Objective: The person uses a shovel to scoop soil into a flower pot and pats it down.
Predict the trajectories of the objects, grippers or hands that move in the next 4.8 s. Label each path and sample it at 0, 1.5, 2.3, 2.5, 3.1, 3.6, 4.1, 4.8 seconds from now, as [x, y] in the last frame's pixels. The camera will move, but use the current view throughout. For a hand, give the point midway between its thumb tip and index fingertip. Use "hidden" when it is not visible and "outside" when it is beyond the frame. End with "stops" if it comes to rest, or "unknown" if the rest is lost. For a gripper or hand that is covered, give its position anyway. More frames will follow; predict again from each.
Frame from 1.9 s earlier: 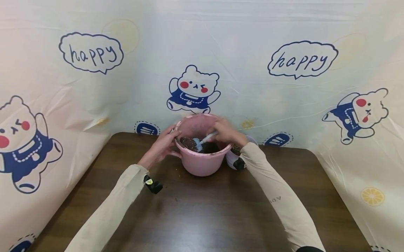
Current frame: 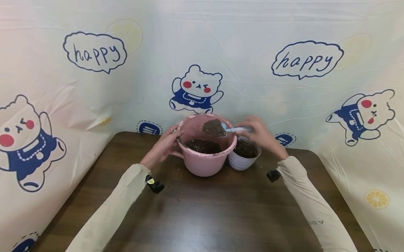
small light blue shovel: [226, 130] [265, 135] [265, 137] [265, 134] [261, 142] [257, 149] [256, 153] [255, 145]
right hand: [230, 131] [270, 138] [270, 135] [272, 134] [265, 143] [257, 152] [256, 154] [257, 147]

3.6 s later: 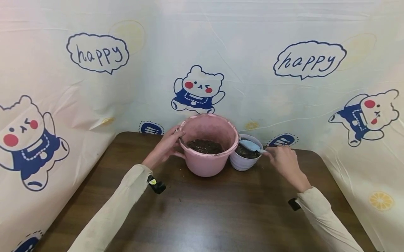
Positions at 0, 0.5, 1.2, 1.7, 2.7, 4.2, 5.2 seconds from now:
small light blue shovel: [259, 150] [257, 154] [257, 145] [256, 148] [259, 142] [229, 129] [213, 145]
right hand: [259, 152] [258, 155] [258, 147] [260, 147] [262, 141] [233, 130] [212, 139]

